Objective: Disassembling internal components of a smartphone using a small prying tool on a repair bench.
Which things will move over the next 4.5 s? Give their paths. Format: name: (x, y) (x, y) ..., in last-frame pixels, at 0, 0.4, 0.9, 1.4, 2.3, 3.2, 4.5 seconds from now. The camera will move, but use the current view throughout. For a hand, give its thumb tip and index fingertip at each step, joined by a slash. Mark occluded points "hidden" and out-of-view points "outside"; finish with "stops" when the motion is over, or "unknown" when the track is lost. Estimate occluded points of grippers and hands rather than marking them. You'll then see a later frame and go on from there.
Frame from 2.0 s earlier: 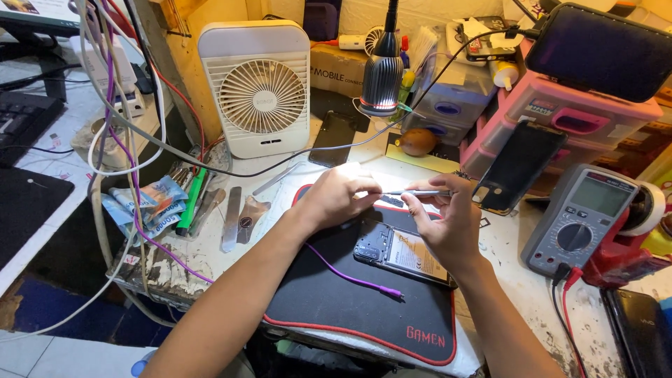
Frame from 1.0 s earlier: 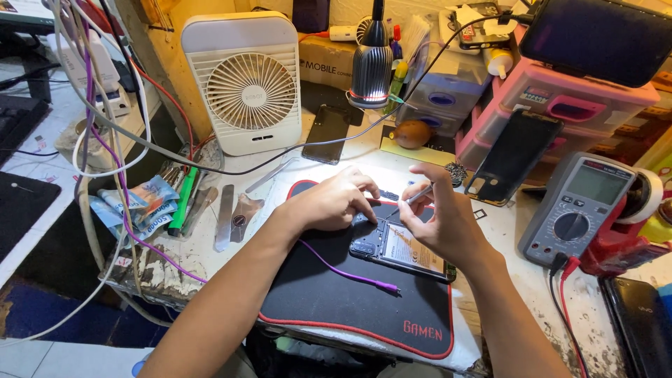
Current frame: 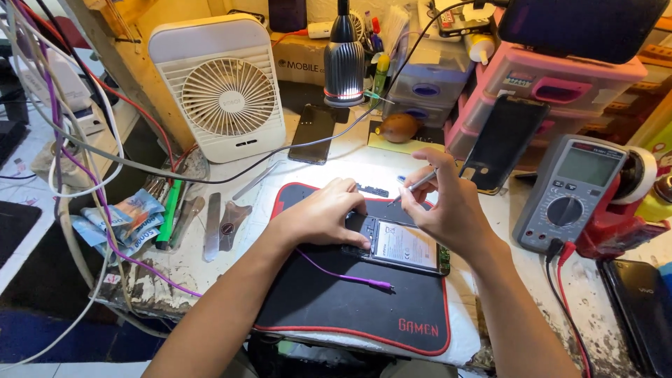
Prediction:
slim silver precision screwdriver: (418, 185) (433, 176) (429, 182) (440, 178) (439, 182) (408, 195) (402, 195)
left hand: (367, 246)/(362, 217) (372, 236)/(369, 206) (373, 216)/(377, 213) (369, 214)/(382, 199) (378, 219)/(384, 205) (371, 209)/(376, 207) (372, 211)/(376, 211)
right hand: (402, 197)/(412, 155) (417, 184)/(448, 141) (408, 189)/(443, 147) (419, 180)/(461, 140) (416, 185)/(459, 146) (395, 208)/(402, 166) (390, 209)/(393, 172)

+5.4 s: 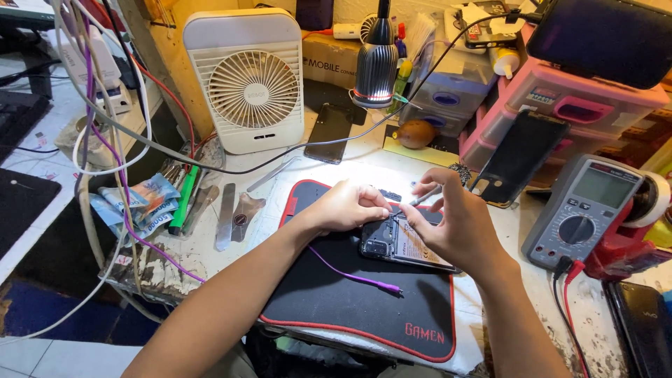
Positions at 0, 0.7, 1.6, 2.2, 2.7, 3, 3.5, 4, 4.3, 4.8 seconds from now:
opened smartphone with exposed battery: (407, 243) (406, 239) (381, 189) (375, 179) (385, 175) (395, 171) (389, 213) (380, 221) stops
slim silver precision screwdriver: (422, 198) (434, 190) (442, 200) hidden hidden hidden hidden (453, 216) stops
small black plastic phone cover piece: (391, 195) (391, 195) hidden hidden hidden (436, 191) (436, 204) (432, 166) (416, 178) (448, 177)
left hand: (384, 213)/(389, 213) (383, 210)/(390, 209) (360, 159)/(363, 160) (352, 146)/(355, 148) (354, 153)/(360, 154) (363, 160)/(367, 157) (383, 209)/(386, 180) (387, 211)/(380, 178) stops
right hand: (407, 211)/(422, 179) (417, 194)/(435, 164) (447, 205)/(443, 189) (422, 207)/(426, 190) (396, 194)/(412, 197) (427, 194)/(428, 192) (422, 203)/(422, 202) (451, 175)/(448, 159) (431, 184)/(435, 171) (464, 173)/(473, 154)

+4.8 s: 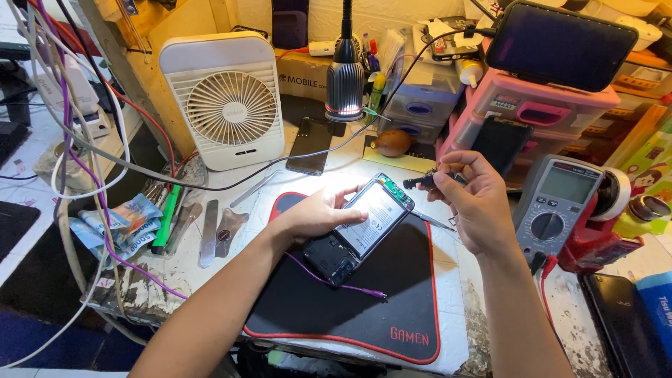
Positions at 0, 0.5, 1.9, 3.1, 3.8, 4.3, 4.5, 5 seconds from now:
opened smartphone with exposed battery: (359, 229) (357, 239) (354, 238) (353, 237) (359, 231) (345, 248) (342, 241) (342, 236)
small black plastic phone cover piece: (422, 182) (411, 206) (398, 206) (394, 205) (398, 195) (382, 211) (378, 200) (373, 193)
left hand: (366, 218)/(361, 186) (366, 229)/(379, 212) (363, 226)/(376, 211) (362, 223)/(371, 212) (369, 220)/(378, 210) (370, 190)/(368, 207) (365, 185)/(364, 205) (358, 181)/(364, 198)
right hand: (437, 177)/(445, 158) (406, 198)/(409, 180) (391, 201)/(390, 187) (393, 209)/(391, 187) (395, 194)/(388, 201) (377, 205)/(373, 216) (383, 200)/(375, 221) (384, 201)/(374, 225)

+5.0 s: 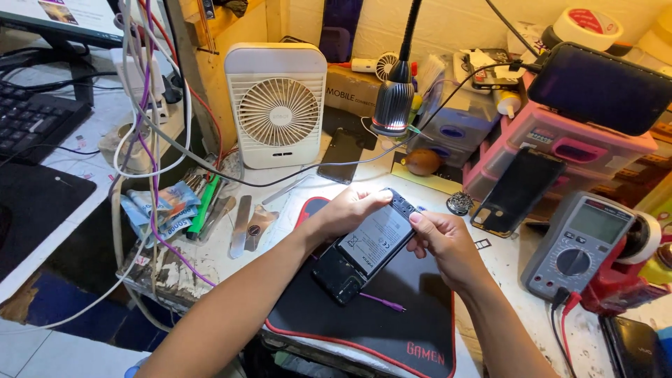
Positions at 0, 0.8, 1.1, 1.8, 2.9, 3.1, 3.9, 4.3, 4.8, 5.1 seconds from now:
opened smartphone with exposed battery: (368, 245) (365, 261) (362, 256) (361, 259) (359, 276) (363, 275) (385, 219) (382, 218) (393, 222) (390, 218)
small black plastic phone cover piece: (402, 207) (407, 226) (404, 221) (403, 221) (409, 249) (414, 248) (429, 219) (428, 221) (430, 214) (426, 207)
left hand: (387, 194)/(391, 210) (399, 199)/(397, 217) (393, 195)/(392, 210) (389, 202)/(392, 215) (397, 222)/(390, 239) (399, 219)/(394, 240) (396, 246)/(425, 205) (395, 240)/(427, 208) (400, 248)/(426, 192) (401, 247)/(418, 185)
right hand: (414, 215)/(402, 238) (397, 216)/(395, 241) (404, 213)/(400, 252) (399, 213)/(407, 263) (398, 226)/(397, 258) (400, 227)/(393, 251) (425, 207)/(411, 220) (425, 219)/(418, 231) (447, 204)/(420, 228) (430, 228)/(421, 241)

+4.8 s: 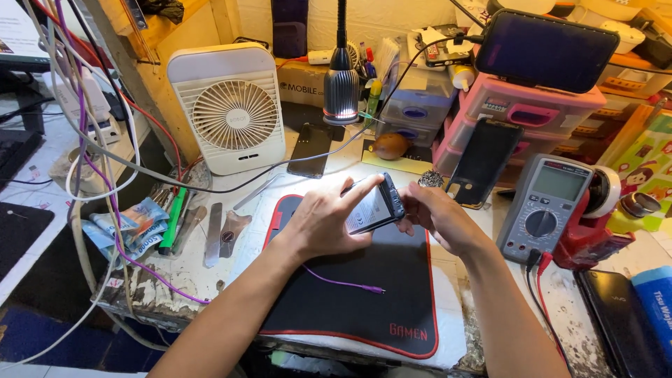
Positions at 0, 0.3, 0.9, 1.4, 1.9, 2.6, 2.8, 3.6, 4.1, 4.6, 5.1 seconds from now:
opened smartphone with exposed battery: (359, 209) (355, 206) (354, 207) (354, 238) (363, 248) (361, 248) (360, 249) (349, 246) stops
slim silver precision screwdriver: (429, 211) (429, 211) (429, 211) (429, 211) (429, 211) (429, 211) (429, 211) (405, 209) (377, 192) (345, 199) (270, 204)
small black plastic phone cover piece: (393, 196) (387, 190) (387, 192) (389, 237) (400, 251) (395, 252) (395, 252) (394, 250) (394, 250) (394, 250) hidden
left hand: (369, 234)/(384, 175) (368, 233)/(375, 170) (372, 233)/(378, 170) (366, 264)/(388, 217) (382, 264)/(399, 232) (379, 271)/(395, 236) (380, 272)/(394, 237) (313, 169)/(323, 168) (311, 168)/(318, 168) (312, 181)/(317, 184) (308, 177)/(310, 185)
right hand: (406, 184)/(385, 211) (392, 210)/(387, 224) (393, 203)/(389, 226) (415, 187)/(413, 202) (416, 194)/(414, 200) (412, 203)/(410, 206) (411, 205)/(407, 208) (419, 219)/(418, 214) (396, 191)/(410, 157) (380, 199)/(396, 163) (345, 205)/(361, 179)

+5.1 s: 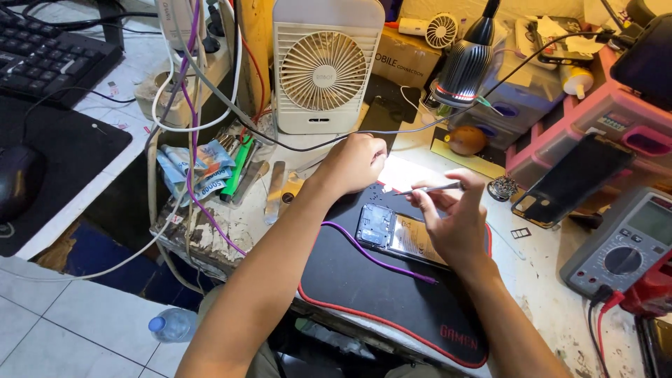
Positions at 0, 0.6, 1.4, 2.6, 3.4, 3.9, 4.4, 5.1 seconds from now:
slim silver precision screwdriver: (433, 189) (413, 193) (426, 191) (445, 189) (478, 191) (517, 210) (509, 218) (496, 216)
left hand: (381, 156)/(378, 165) (377, 189)/(378, 191) (379, 201)/(382, 200) (399, 197)/(398, 194) (413, 223)/(415, 210) (421, 260)/(441, 232) (425, 260)/(447, 243) (423, 259)/(446, 242)
right hand: (417, 194)/(446, 172) (404, 201)/(424, 181) (413, 198)/(437, 178) (422, 196)/(448, 176) (451, 199)/(480, 160) (478, 215)/(511, 182) (473, 222)/(497, 191) (463, 228)/(482, 192)

